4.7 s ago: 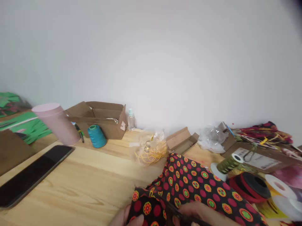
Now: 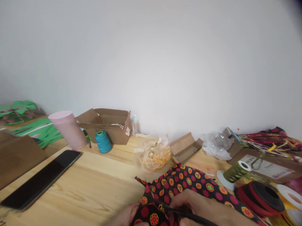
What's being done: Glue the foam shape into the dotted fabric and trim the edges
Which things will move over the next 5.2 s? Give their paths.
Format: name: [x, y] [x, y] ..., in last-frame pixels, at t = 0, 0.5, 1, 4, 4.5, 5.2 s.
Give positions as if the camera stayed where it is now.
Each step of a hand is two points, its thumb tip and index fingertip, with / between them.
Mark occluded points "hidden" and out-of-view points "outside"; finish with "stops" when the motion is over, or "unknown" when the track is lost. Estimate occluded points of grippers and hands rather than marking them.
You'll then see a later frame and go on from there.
black-handled scissors: [182, 214] [179, 204] [177, 194] [112, 182] stops
large dotted fabric sheet: hidden hidden [189, 178] [260, 135] stops
small dotted fabric piece: hidden hidden [149, 201] [162, 192] [165, 203] [166, 197]

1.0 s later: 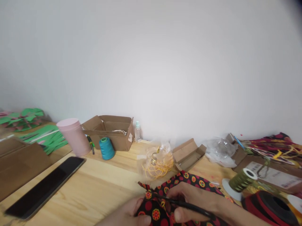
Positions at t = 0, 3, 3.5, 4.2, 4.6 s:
black-handled scissors: [182, 205] [115, 190] stops
large dotted fabric sheet: [193, 187] [264, 142] stops
small dotted fabric piece: [153, 211] [166, 202] [170, 213] [170, 207] [175, 211]
left hand: [152, 223]/[169, 204] [167, 201]/[171, 191] [174, 214]/[178, 198] [166, 194]/[171, 184] [175, 207]/[176, 192]
right hand: [174, 219]/[176, 216] [200, 174]/[193, 164] [177, 206]/[177, 202] [183, 225]/[176, 225] [182, 200]/[180, 192]

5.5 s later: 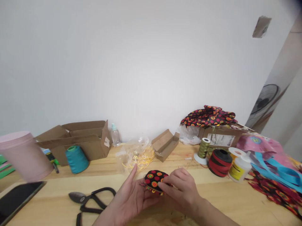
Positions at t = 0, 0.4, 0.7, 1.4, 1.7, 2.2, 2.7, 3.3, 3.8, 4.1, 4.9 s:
small dotted fabric piece: [156, 180] [152, 181] [154, 184] [153, 192] [155, 194] [153, 182] stops
left hand: [142, 167]/[159, 176] [150, 177]/[152, 166] [152, 182]/[155, 172] [147, 177]/[155, 176] [152, 181]/[157, 174] [153, 176]/[157, 172] [146, 169]/[155, 168] [154, 180]/[154, 170] [150, 175]/[150, 167] stops
right hand: [163, 187]/[158, 186] [167, 178]/[161, 168] [160, 179]/[159, 180] [161, 184]/[159, 183] [161, 183]/[161, 180] [162, 179]/[159, 178] [161, 181]/[159, 181] [160, 182]/[159, 177] [158, 193]/[160, 162] [156, 211]/[157, 164] [154, 207]/[157, 164]

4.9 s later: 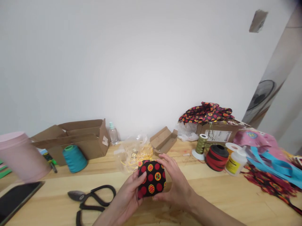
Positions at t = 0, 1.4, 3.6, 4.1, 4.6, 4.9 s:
black-handled scissors: [92, 200] [92, 200] [178, 163] [179, 164] stops
small dotted fabric piece: [151, 178] [152, 184] [149, 165] [151, 166] [155, 169] [162, 172]
left hand: [149, 172]/[148, 166] [156, 181]/[157, 169] [153, 158]/[145, 154] [153, 158]/[144, 157] [156, 160]/[154, 158] [161, 163]/[164, 158]
right hand: [153, 202]/[155, 161] [159, 178]/[154, 176] [176, 165]/[167, 160] unknown

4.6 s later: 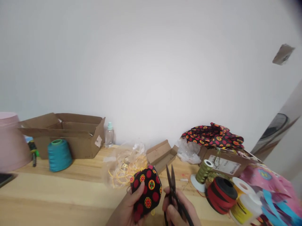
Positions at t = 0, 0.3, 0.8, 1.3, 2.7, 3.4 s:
black-handled scissors: [179, 200] [179, 201] [184, 202] [185, 199] [201, 219] [201, 219]
small dotted fabric piece: [146, 191] [154, 200] [158, 204] [152, 199] [159, 212] outside
white foam shape with yellow loops: hidden hidden hidden hidden [163, 210] [179, 196]
left hand: [150, 181]/[147, 176] [156, 189]/[159, 180] [163, 205]/[163, 186] [155, 193]/[156, 181] [164, 208]/[168, 195] [147, 208]/[149, 186]

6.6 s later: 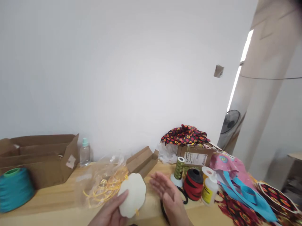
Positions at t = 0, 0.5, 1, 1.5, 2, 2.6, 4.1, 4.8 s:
white foam shape with yellow loops: [132, 195] [117, 196] [117, 200] [117, 198] [125, 203] [120, 197] [128, 209] [127, 207]
white glue bottle with yellow label: [210, 190] [210, 190] [192, 187] [173, 183] [158, 176] [162, 168] [161, 186] [162, 185]
left hand: [133, 191]/[131, 184] [120, 196]/[119, 181] [119, 196]/[122, 185] [115, 196]/[119, 186] [119, 205]/[123, 191] [114, 197]/[121, 185] [122, 204]/[129, 196] [122, 203]/[128, 194]
right hand: [164, 193]/[155, 175] [179, 168]/[180, 166] unknown

